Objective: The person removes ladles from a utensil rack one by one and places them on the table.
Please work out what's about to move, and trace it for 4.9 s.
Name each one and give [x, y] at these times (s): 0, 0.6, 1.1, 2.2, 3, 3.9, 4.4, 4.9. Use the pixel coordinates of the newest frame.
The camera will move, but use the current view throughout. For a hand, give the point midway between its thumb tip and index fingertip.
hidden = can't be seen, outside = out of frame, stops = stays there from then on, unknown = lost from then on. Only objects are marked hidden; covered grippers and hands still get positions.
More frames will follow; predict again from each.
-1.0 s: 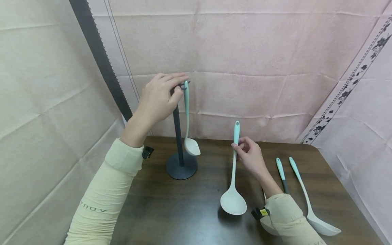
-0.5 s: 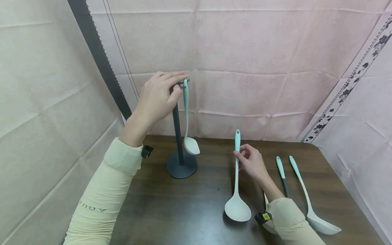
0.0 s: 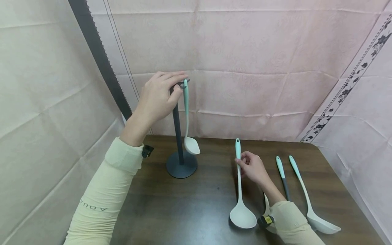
white ladle with mint handle: [239, 186] [242, 194] [241, 195] [242, 197] [246, 224] stops
right hand: [235, 160] [236, 168] [238, 170] [236, 172] [225, 157] [206, 139] [198, 138] [189, 124]

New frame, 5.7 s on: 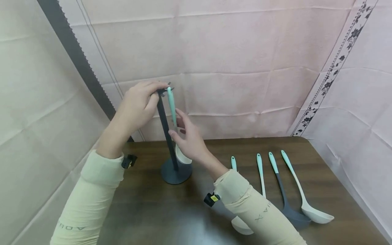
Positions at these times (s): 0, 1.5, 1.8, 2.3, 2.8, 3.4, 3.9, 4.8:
white ladle with mint handle: [175, 127] [184, 134] [188, 136] [193, 140] [198, 147] [203, 157] [207, 168] [211, 179]
right hand: [171, 120] [179, 124] [184, 126] [189, 130] [194, 135] [199, 143] [203, 152] [207, 163]

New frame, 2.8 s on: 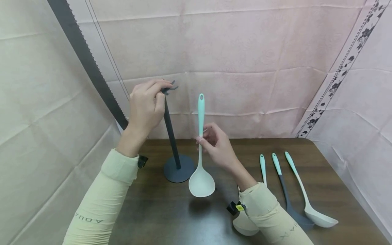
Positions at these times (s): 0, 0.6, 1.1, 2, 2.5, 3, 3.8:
white ladle with mint handle: [201, 147] [205, 158] [209, 168] [214, 179] [214, 180] [217, 186] [218, 192]
right hand: [197, 135] [202, 143] [206, 152] [210, 163] [210, 163] [212, 169] [214, 175]

